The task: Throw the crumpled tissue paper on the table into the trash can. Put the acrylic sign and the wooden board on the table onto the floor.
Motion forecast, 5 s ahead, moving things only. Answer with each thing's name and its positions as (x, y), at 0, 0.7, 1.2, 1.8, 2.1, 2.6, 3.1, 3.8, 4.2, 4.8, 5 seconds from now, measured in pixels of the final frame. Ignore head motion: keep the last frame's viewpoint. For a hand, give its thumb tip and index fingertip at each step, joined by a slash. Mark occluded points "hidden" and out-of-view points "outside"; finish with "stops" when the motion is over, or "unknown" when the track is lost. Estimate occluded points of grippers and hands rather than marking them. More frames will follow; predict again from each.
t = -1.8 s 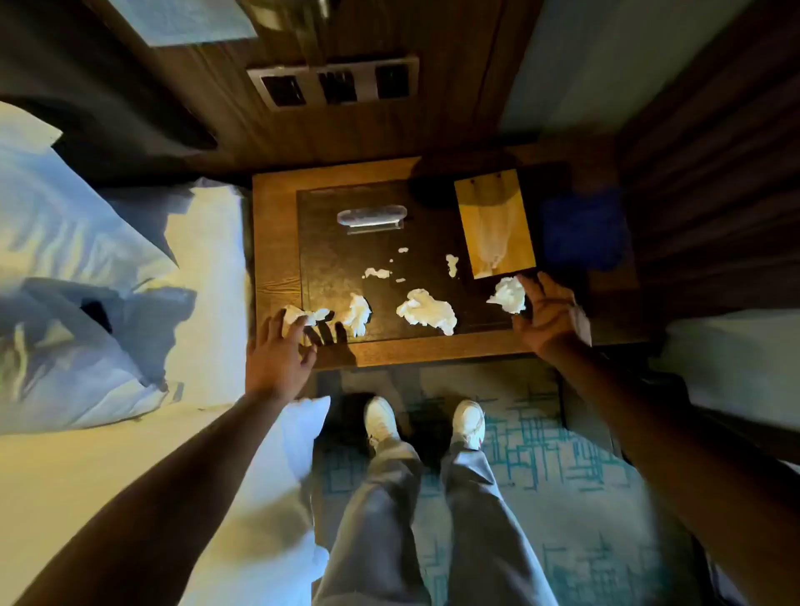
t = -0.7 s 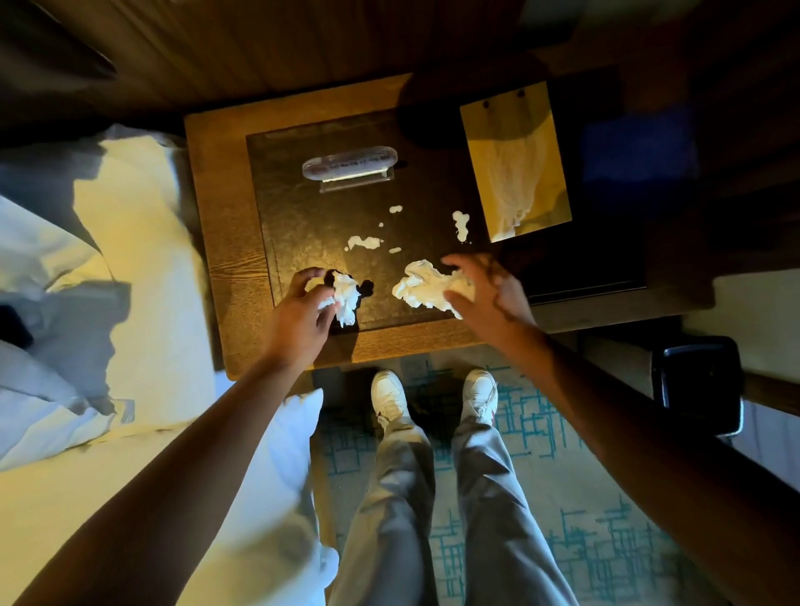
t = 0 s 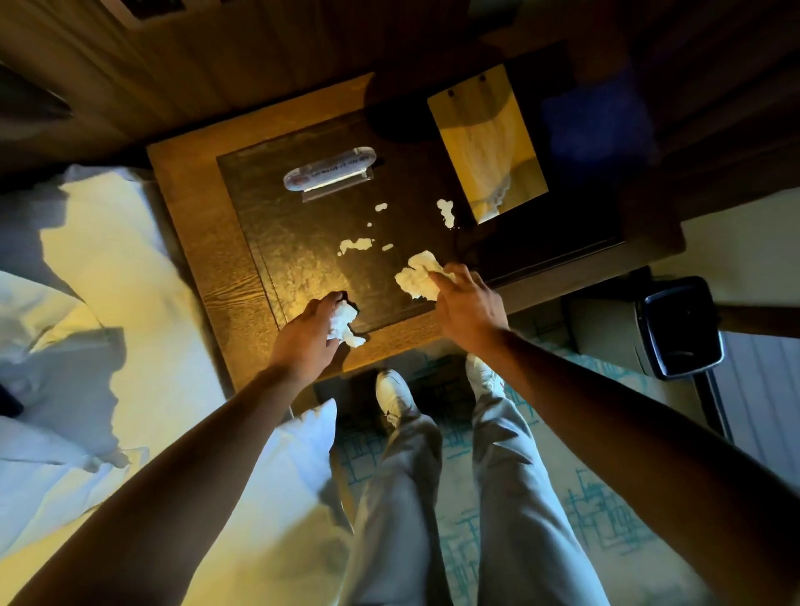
crumpled white tissue: (345, 325) (471, 269) (655, 285) (670, 307) (656, 313) hidden hidden hidden hidden hidden hidden
large crumpled white tissue: (420, 276) (547, 290) (726, 351) (677, 331) (658, 327) hidden hidden hidden hidden hidden hidden
clear acrylic sign: (331, 172) (331, 172) (331, 172) (331, 172) (331, 172) (331, 172) (331, 172) (331, 172) (332, 174) (381, 171) (452, 168)
wooden clipboard: (488, 144) (488, 144) (488, 144) (488, 144) (488, 144) (488, 144) (488, 144) (488, 144) (495, 146) (508, 150) (603, 169)
left hand: (337, 342)/(339, 300) (476, 277)/(470, 255) (674, 287)/(670, 274) (680, 306)/(681, 297) (657, 314)/(668, 304) (667, 324)/(694, 290) (692, 227)/(683, 226) (355, 176)/(344, 142) (331, 157)/(327, 143) (385, 149)/(385, 147) (468, 144)/(461, 138)
right hand: (440, 296)/(428, 271) (557, 298)/(567, 298) (755, 366)/(747, 378) (702, 342)/(696, 346) (681, 332)/(675, 336) (685, 339)/(698, 329) (747, 279)/(755, 262) (529, 158)/(548, 125) unknown

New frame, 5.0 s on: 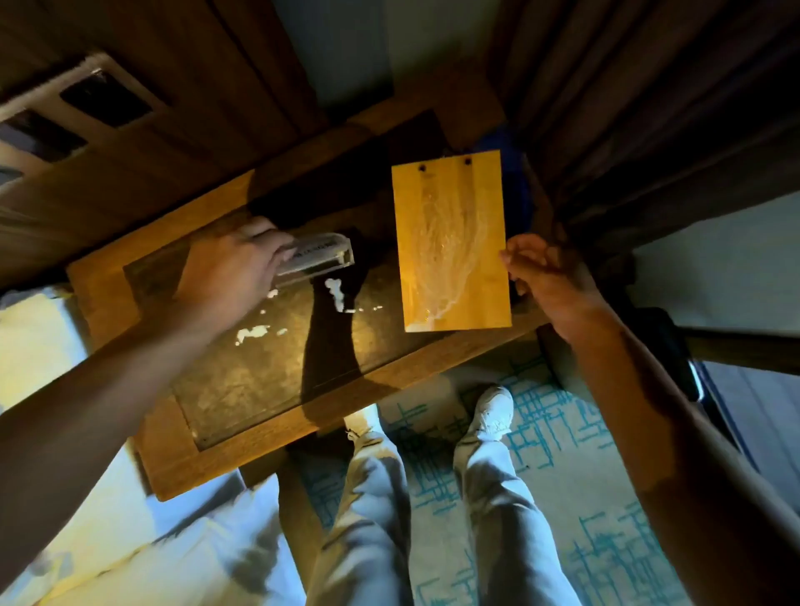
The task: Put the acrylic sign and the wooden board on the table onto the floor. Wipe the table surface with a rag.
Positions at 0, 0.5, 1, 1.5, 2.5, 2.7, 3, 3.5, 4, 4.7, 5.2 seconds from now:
clear acrylic sign: (309, 259) (533, 316) (581, 426) (540, 434) (534, 407) stops
wooden clipboard: (451, 242) (676, 386) (683, 541) (576, 507) (554, 450) stops
blue rag: (512, 175) (512, 175) (512, 175) (512, 175) (512, 175) (512, 175) (512, 175) (512, 175) (512, 175) (467, 185) (388, 236)
left hand: (287, 249)/(288, 240) (545, 301)/(534, 291) (596, 425)/(601, 420) (548, 433)/(546, 427) (535, 404)/(538, 403) (535, 404)/(539, 401) (536, 412)/(553, 411) (604, 451)/(598, 442) (394, 263)/(386, 229) (312, 246)/(302, 213) (222, 366)/(187, 351)
right hand: (501, 256)/(504, 256) (726, 429)/(721, 425) (682, 586)/(684, 581) (576, 536)/(581, 537) (554, 473)/(557, 473) (554, 472)/(556, 473) (558, 474)/(559, 476) (625, 500)/(640, 491) (535, 278)/(561, 230) (469, 217)/(474, 198) (388, 235)/(399, 227)

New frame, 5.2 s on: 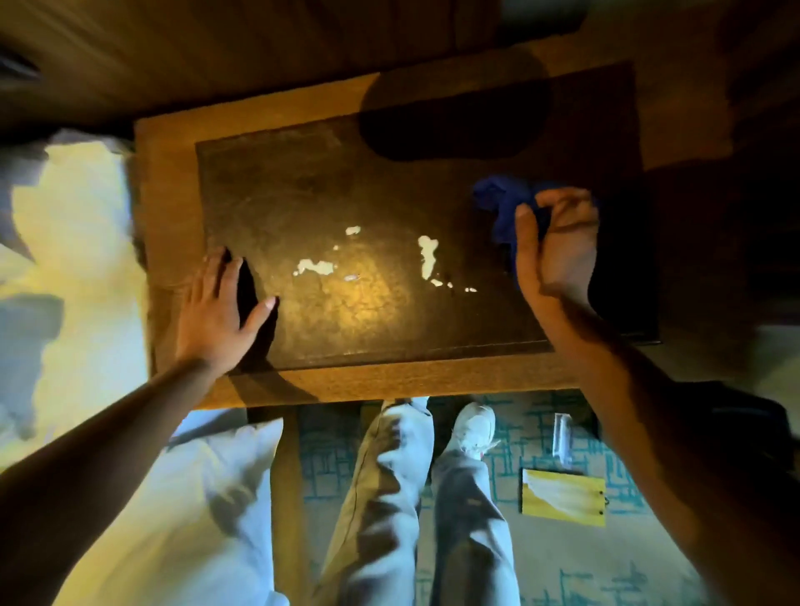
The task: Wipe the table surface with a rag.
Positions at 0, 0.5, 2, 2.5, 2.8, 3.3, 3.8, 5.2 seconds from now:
blue rag: (515, 210) (486, 180) (448, 209) (453, 283) (509, 291) (484, 297) (407, 213) (414, 286)
left hand: (271, 294)/(235, 264) (275, 295)/(234, 261) (270, 293)/(232, 261) (269, 294)/(233, 262) (261, 328)/(230, 288) stops
right hand: (527, 208)/(538, 203) (455, 208)/(457, 167) (407, 243)/(412, 208) (431, 310)/(422, 288) (476, 305)/(501, 272) (469, 316)/(488, 267) (377, 222)/(397, 183) (380, 325)/(396, 288)

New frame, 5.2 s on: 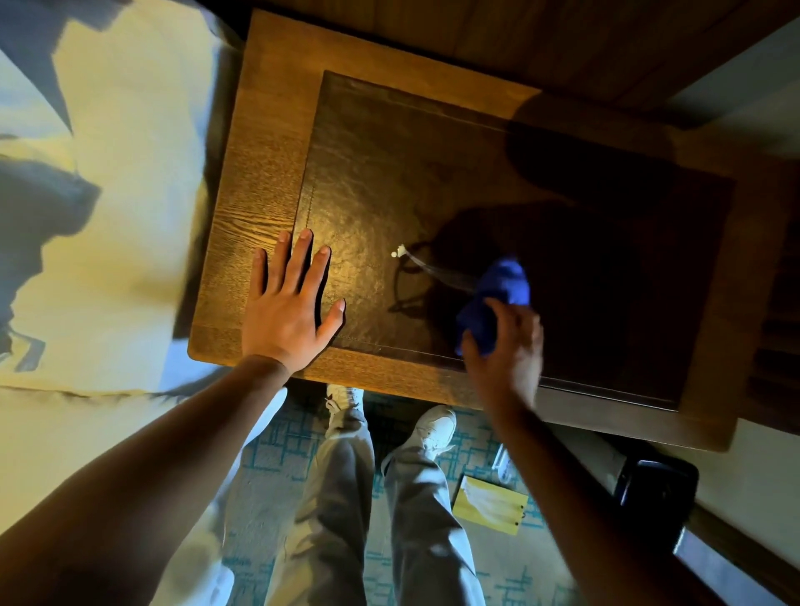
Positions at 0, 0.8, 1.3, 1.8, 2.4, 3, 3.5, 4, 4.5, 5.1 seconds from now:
blue rag: (494, 304) (424, 322) (446, 212) (544, 226) (501, 361) (448, 368) (672, 405) (665, 390) (665, 411) (746, 482)
left hand: (338, 298)/(320, 247) (325, 309)/(306, 258) (325, 309)/(305, 257) (325, 309)/(306, 258) (324, 311)/(305, 259) (325, 311)/(305, 258) (376, 313)/(357, 263) (500, 328)/(485, 273) (694, 451)/(661, 398) (789, 487)/(772, 469)
right hand: (472, 335)/(491, 303) (423, 352)/(417, 319) (418, 263)/(411, 228) (515, 272)/(536, 222) (478, 412)/(480, 361) (429, 432)/(417, 378) (643, 448)/(651, 404) (629, 432)/(642, 403) (674, 404)/(677, 401) (747, 494)/(710, 458)

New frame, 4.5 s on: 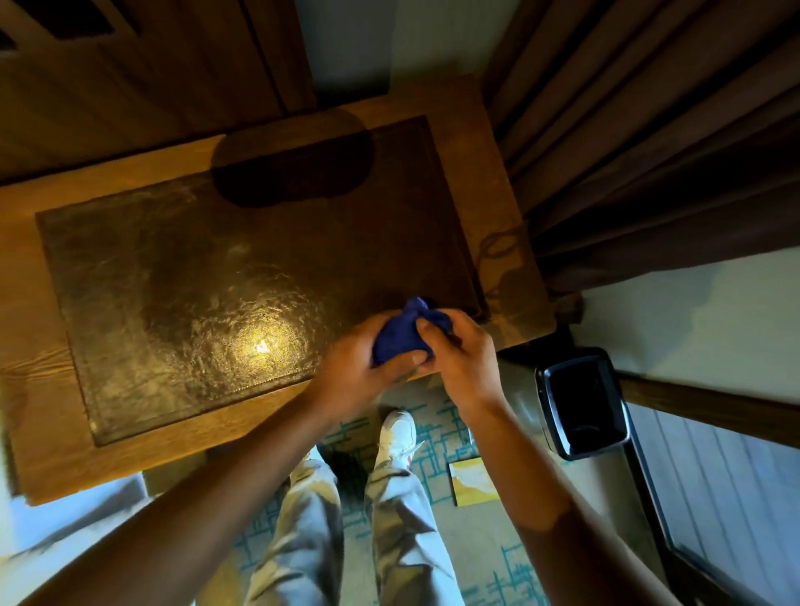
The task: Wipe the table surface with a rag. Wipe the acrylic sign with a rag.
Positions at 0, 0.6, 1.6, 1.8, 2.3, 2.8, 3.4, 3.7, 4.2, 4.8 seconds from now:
clear acrylic sign: (474, 426) (474, 426) (474, 426) (474, 426) (474, 426) (478, 442) (568, 555) (623, 602) (609, 549) (584, 554)
blue rag: (410, 334) (460, 361) (576, 447) (567, 527) (480, 545) (465, 528) outside outside (584, 576) (581, 602)
left hand: (424, 357)/(411, 323) (463, 350)/(458, 341) (571, 404)/(563, 380) (524, 450)/(523, 424) (472, 444)/(492, 434) (481, 432)/(481, 431) (590, 559)/(582, 548) outside/(642, 599) (624, 552)/(616, 544) (591, 554)/(591, 553)
right hand: (421, 323)/(422, 319) (468, 370)/(461, 352) (594, 446)/(591, 455) (582, 530)/(574, 527) (486, 547)/(485, 545) (468, 530)/(469, 529) outside outside (594, 577)/(593, 564) outside/(602, 600)

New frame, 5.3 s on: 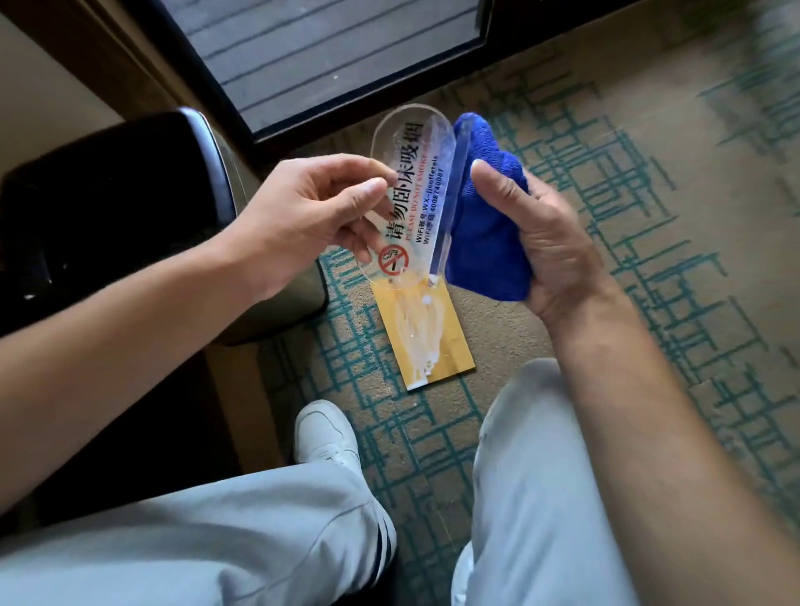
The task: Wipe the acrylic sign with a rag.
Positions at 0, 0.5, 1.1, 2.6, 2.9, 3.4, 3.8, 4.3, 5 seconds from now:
clear acrylic sign: (414, 196) (428, 219) (399, 222) (377, 187) (415, 196) (397, 195) (404, 231) (388, 186) (449, 204)
blue rag: (485, 212) (493, 223) (460, 197) (437, 240) (457, 204) (464, 223) (432, 218) (425, 320) (453, 279)
left hand: (383, 190)/(396, 185) (445, 219)/(440, 207) (379, 174)/(439, 217) (353, 133)/(405, 185) (400, 151)/(442, 205) (377, 137)/(420, 191) (398, 160)/(429, 225) (364, 137)/(400, 187) (407, 163)/(418, 154)
right hand: (464, 169)/(445, 174) (451, 197)/(455, 190) (461, 151)/(453, 150) (434, 192)/(421, 189) (461, 158)/(451, 143) (477, 160)/(466, 147) (413, 161)/(409, 142) (413, 254)/(405, 256) (461, 170)/(418, 224)

